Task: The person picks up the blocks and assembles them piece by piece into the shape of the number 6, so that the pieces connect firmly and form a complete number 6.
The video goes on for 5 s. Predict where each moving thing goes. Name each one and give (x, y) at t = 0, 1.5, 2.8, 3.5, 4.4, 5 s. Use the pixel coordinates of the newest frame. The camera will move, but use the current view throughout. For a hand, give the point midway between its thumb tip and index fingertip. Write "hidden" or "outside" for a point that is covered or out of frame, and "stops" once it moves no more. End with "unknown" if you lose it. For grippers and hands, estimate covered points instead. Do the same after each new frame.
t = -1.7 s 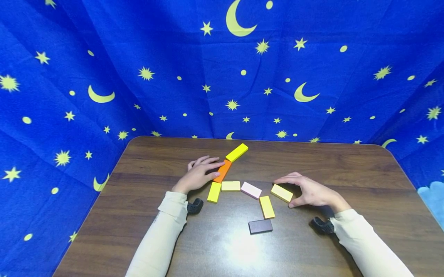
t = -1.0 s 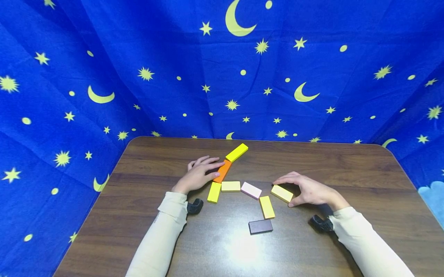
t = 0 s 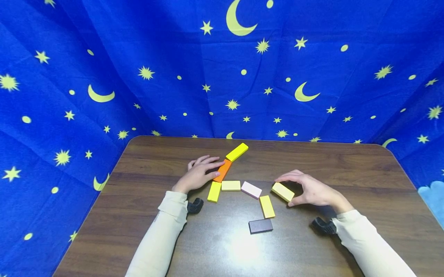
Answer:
cream block: (283, 192) (257, 205) (235, 216) (233, 221) stops
right hand: (280, 194) (254, 206) (231, 219) (229, 224) (227, 223) (225, 195)

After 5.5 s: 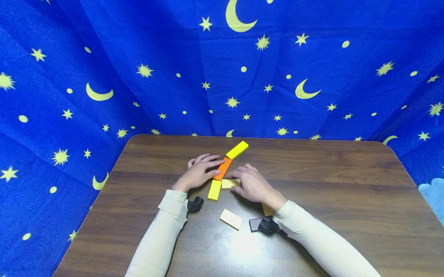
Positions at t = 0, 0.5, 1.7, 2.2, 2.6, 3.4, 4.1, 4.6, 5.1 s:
pink block: hidden hidden hidden (250, 187) (252, 188) (249, 195) stops
right hand: (226, 183) (228, 186) (229, 189) (242, 186) (248, 190) (246, 199) (249, 194) (263, 200) (265, 203)

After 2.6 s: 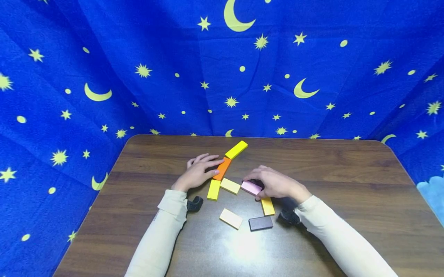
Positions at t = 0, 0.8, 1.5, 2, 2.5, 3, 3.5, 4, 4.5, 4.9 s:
pink block: (251, 188) (248, 195) stops
right hand: (247, 190) (245, 199) (248, 193) (263, 199) (264, 203) (259, 201) (247, 199) (246, 199) (250, 197) (264, 201)

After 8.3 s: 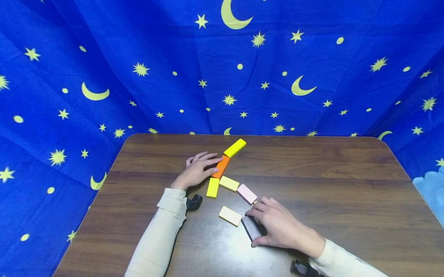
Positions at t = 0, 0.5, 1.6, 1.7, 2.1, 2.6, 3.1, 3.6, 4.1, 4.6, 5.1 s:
right hand: (247, 230) (245, 229) (243, 230) (241, 227) (228, 216) (221, 220) (218, 199) (211, 188) (210, 190) (211, 190) (218, 200)

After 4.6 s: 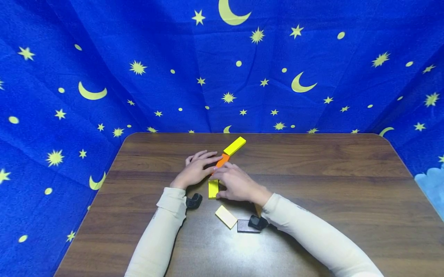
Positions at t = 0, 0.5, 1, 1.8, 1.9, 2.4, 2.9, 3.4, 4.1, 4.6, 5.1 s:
cream block: (226, 217) (226, 217) (226, 216) (224, 213) (223, 213) (222, 210) stops
dark purple block: (248, 226) (248, 226) (248, 226) (248, 226) (248, 226) (248, 226) (248, 226) (248, 226) (246, 223) (243, 217) (243, 215)
right hand: (211, 189) (218, 199) (220, 217) (218, 216) (218, 215) (218, 212) (218, 211) (235, 217) (242, 224) (241, 216) (253, 210)

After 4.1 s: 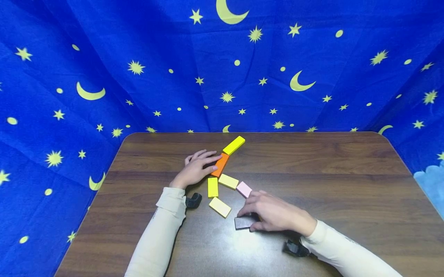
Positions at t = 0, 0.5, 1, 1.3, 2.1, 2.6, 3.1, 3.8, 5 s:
dark purple block: (246, 222) (242, 216) stops
right hand: (242, 223) (241, 215) (252, 209) (251, 208) (243, 193) (243, 191) (244, 187) (245, 187) (259, 207)

